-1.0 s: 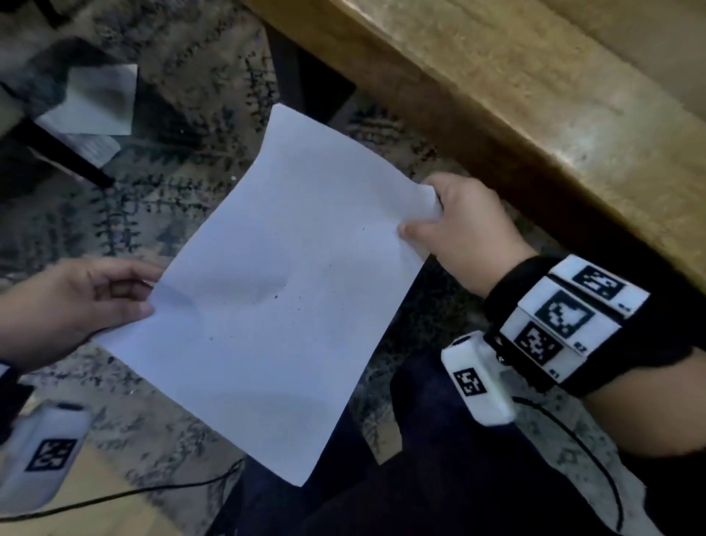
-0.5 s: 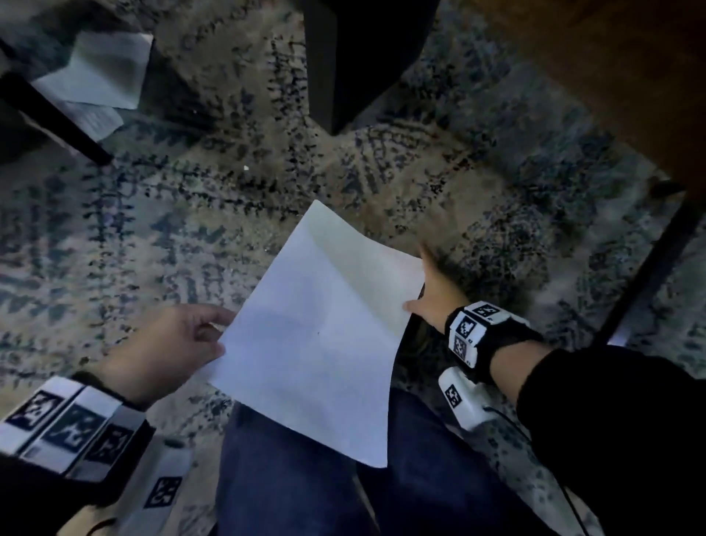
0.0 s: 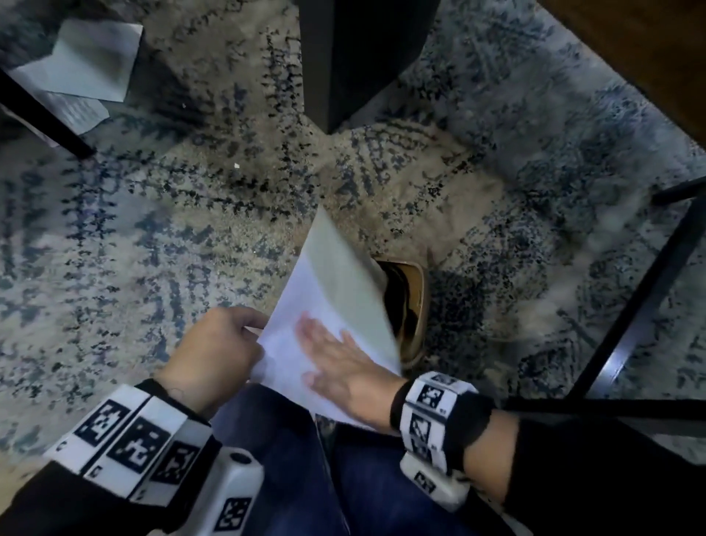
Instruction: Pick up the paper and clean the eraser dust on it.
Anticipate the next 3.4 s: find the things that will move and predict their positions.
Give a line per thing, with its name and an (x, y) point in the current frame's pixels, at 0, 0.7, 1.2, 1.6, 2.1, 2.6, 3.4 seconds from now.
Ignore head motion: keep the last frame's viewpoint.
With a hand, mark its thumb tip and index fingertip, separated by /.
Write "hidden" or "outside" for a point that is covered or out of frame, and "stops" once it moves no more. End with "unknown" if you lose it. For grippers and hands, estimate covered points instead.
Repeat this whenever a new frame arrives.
white sheet of paper: (328, 320) (341, 330) (323, 343) (307, 373) (277, 378) (303, 382) (298, 377)
left hand: (251, 351)/(276, 335) (268, 348)/(297, 333) (236, 368)/(272, 347) (193, 398)/(236, 391) (154, 408)/(199, 398) (191, 418)/(239, 407) (192, 427)/(236, 404)
right hand: (302, 374)/(300, 322) (316, 344)/(320, 289) (336, 350)/(334, 305) (321, 330)/(319, 285) (362, 353)/(365, 315) (354, 347)/(360, 310) (341, 333)/(349, 299)

